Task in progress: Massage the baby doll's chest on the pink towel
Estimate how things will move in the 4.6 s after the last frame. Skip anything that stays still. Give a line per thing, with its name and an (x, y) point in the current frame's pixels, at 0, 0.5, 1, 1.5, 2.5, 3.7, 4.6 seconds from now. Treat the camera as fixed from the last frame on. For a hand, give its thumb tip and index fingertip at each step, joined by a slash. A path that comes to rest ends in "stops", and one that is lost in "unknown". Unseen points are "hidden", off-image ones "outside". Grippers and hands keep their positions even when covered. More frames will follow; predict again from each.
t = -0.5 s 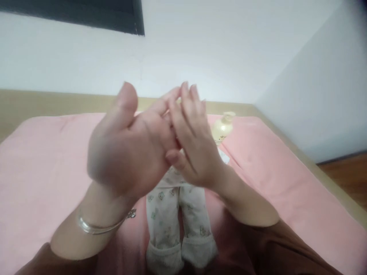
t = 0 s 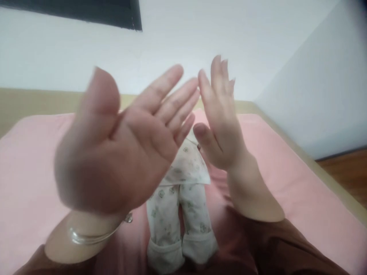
left hand: (104, 80)/(179, 64) (177, 109)/(190, 107) (164, 125)/(168, 120) (162, 130)/(168, 128) (163, 130)/(169, 129) (171, 130)/(170, 131) (173, 135)/(174, 129)
right hand: (184, 124)/(184, 76) (168, 128)/(163, 100) (173, 131)/(171, 122) (169, 142)/(164, 132) (170, 145)/(165, 133) (178, 135)/(182, 133) (178, 130)/(181, 130)

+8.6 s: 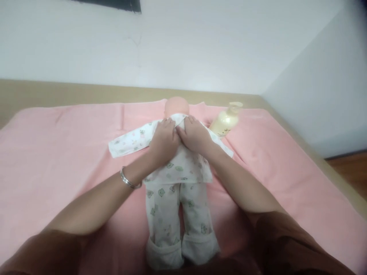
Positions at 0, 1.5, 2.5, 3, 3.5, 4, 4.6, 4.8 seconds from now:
left hand: (172, 130)/(177, 128) (177, 137)/(177, 126) (175, 134)/(177, 124) (170, 128)/(172, 124) (166, 124)/(170, 124) (167, 125)/(169, 122) (169, 126)/(170, 123) (175, 132)/(173, 122)
right hand: (179, 126)/(183, 123) (182, 124)/(182, 123) (179, 125)/(181, 124) (179, 130)/(177, 129) (175, 138)/(179, 124) (177, 127)/(182, 116) (177, 131)/(182, 125) (181, 128)/(182, 122)

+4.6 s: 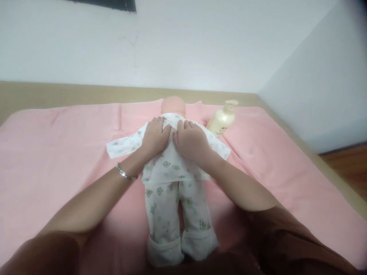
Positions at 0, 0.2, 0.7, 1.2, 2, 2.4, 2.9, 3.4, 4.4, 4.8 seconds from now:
left hand: (167, 126)/(168, 123) (173, 132)/(171, 122) (168, 124)/(167, 122) (170, 130)/(172, 128) (170, 128)/(171, 128) (167, 126)/(169, 128) (174, 133)/(173, 126) (174, 132)/(172, 123) (167, 126)/(167, 124) (169, 131)/(171, 124)
right hand: (175, 131)/(180, 124) (179, 127)/(180, 122) (176, 127)/(177, 116) (178, 124)/(180, 126) (180, 132)/(181, 136) (179, 124)/(180, 124) (179, 125)/(181, 127) (180, 125)/(181, 128) (174, 128)/(177, 117) (175, 130)/(178, 119)

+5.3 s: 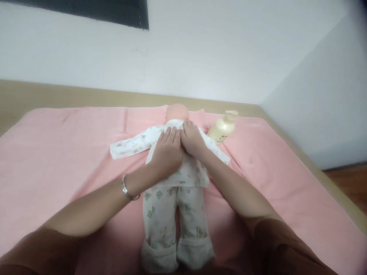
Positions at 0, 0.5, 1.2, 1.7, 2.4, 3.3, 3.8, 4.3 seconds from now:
left hand: (177, 143)/(179, 130) (168, 133)/(171, 126) (168, 133)/(170, 125) (165, 130)/(169, 125) (208, 88)/(230, 96) (155, 76)/(184, 79) (149, 93)/(179, 74) (147, 88)/(165, 75)
right hand: (183, 129)/(181, 128) (176, 134)/(172, 124) (178, 133)/(174, 124) (179, 131)/(178, 119) (228, 94)/(227, 88) (217, 97)/(215, 116) (216, 98)/(217, 116) (190, 108)/(181, 93)

